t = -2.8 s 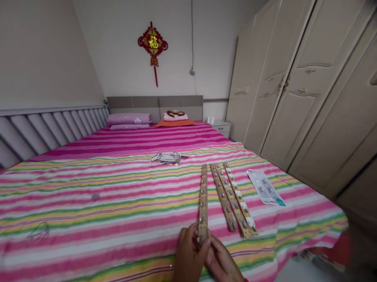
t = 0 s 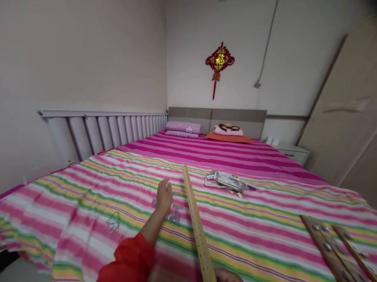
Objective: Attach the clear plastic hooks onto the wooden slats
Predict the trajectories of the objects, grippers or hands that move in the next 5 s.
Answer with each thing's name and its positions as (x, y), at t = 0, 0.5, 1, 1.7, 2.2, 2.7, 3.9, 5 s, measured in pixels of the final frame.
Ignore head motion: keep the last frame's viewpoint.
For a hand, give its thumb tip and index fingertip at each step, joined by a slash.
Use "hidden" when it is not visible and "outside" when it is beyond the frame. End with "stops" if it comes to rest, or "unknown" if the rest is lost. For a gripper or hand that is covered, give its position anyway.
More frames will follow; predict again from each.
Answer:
perforated wooden slat: hidden (201, 229) (202, 211) (197, 232) stops
perforated wooden slat: (324, 251) (324, 251) (324, 251) outside outside (218, 226) (188, 219) (218, 248)
left hand: (171, 182)/(173, 183) (203, 238)/(202, 226) (219, 241)/(211, 226) outside outside (208, 243)/(210, 249) (171, 190)/(174, 198) (162, 200)/(162, 193)

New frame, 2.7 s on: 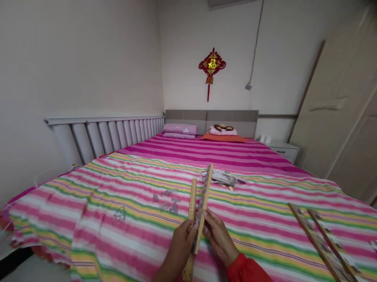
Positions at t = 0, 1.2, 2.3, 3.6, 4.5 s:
perforated wooden slat: (204, 205) (184, 205) (207, 227) (203, 220) (200, 235)
perforated wooden slat: (321, 244) (321, 244) (321, 244) (321, 244) (335, 273)
left hand: (199, 222)/(201, 229) (169, 186)/(172, 192) (162, 194)/(161, 189) (216, 267)/(214, 255) outside
right hand: (203, 212)/(201, 210) (185, 208)/(184, 209) (212, 229)/(207, 231) outside unknown

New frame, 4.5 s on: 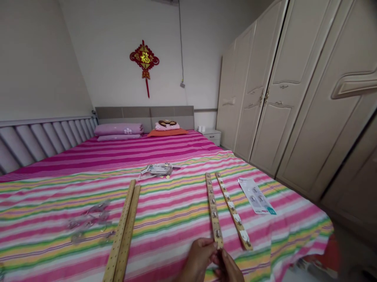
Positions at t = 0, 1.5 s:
perforated wooden slat: (213, 210) (121, 204)
left hand: (221, 242)/(219, 246) (107, 211)/(112, 216)

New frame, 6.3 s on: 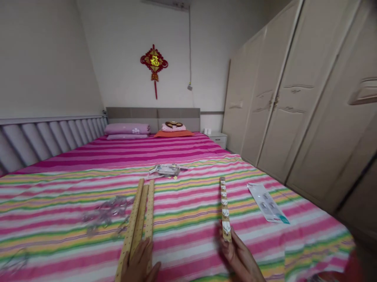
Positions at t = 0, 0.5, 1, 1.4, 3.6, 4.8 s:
perforated wooden slat: (140, 219) (140, 219) (140, 219) (140, 219) (135, 230) (137, 232)
perforated wooden slat: (149, 218) (142, 207) (142, 207) (142, 207) (142, 207) (148, 229)
perforated wooden slat: (225, 208) (147, 201) (126, 195) (125, 204) hidden (158, 225)
left hand: (155, 264)/(155, 246) (128, 219)/(139, 215) (113, 203)/(125, 209) (112, 190)/(118, 196) (143, 272)/(135, 244) (138, 260)/(129, 242)
right hand: (228, 230)/(223, 225) (139, 222)/(138, 222) (114, 217)/(114, 217) (115, 228)/(117, 227) unknown

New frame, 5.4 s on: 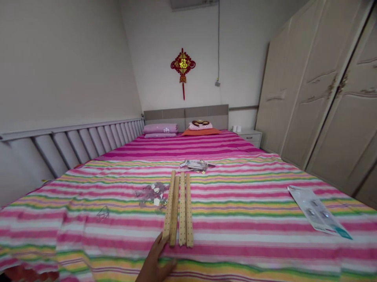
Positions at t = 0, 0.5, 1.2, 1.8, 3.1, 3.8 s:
white-backed plastic hook: (157, 202) (157, 202) (157, 202) (157, 202) (155, 203) (163, 208)
left hand: (172, 257)/(168, 236) (139, 237)/(182, 232) (159, 212)/(168, 236) (153, 212)/(155, 207) (153, 205)/(152, 206) (164, 208)/(165, 210)

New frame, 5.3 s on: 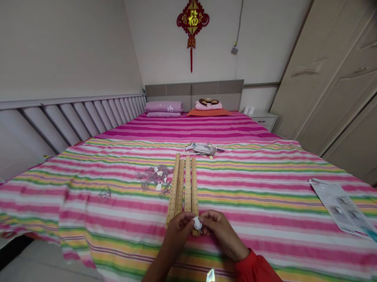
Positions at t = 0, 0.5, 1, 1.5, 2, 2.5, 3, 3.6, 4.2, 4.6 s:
perforated wooden slat: (194, 193) (194, 193) (194, 193) (194, 193) (194, 193) (195, 194) (199, 197) (206, 197) stops
white-backed plastic hook: (197, 223) (197, 223) (196, 224) (197, 224) (197, 226) (196, 223) (202, 225) stops
left hand: (196, 220)/(195, 217) (192, 233)/(190, 228) (190, 232)/(192, 222) (192, 233)/(195, 221) (194, 234)/(196, 223) (193, 232)/(193, 217) (202, 240)/(199, 216) (207, 245)/(203, 223) (160, 185)/(156, 189) (160, 186)/(155, 187)
right hand: (199, 216)/(200, 222) (201, 219)/(202, 224) (200, 219)/(201, 224) (200, 218)/(203, 225) (198, 217)/(202, 224) (197, 207)/(203, 224) (201, 210)/(207, 220) (207, 214)/(210, 219) (214, 213)/(214, 218) (211, 211)/(210, 214)

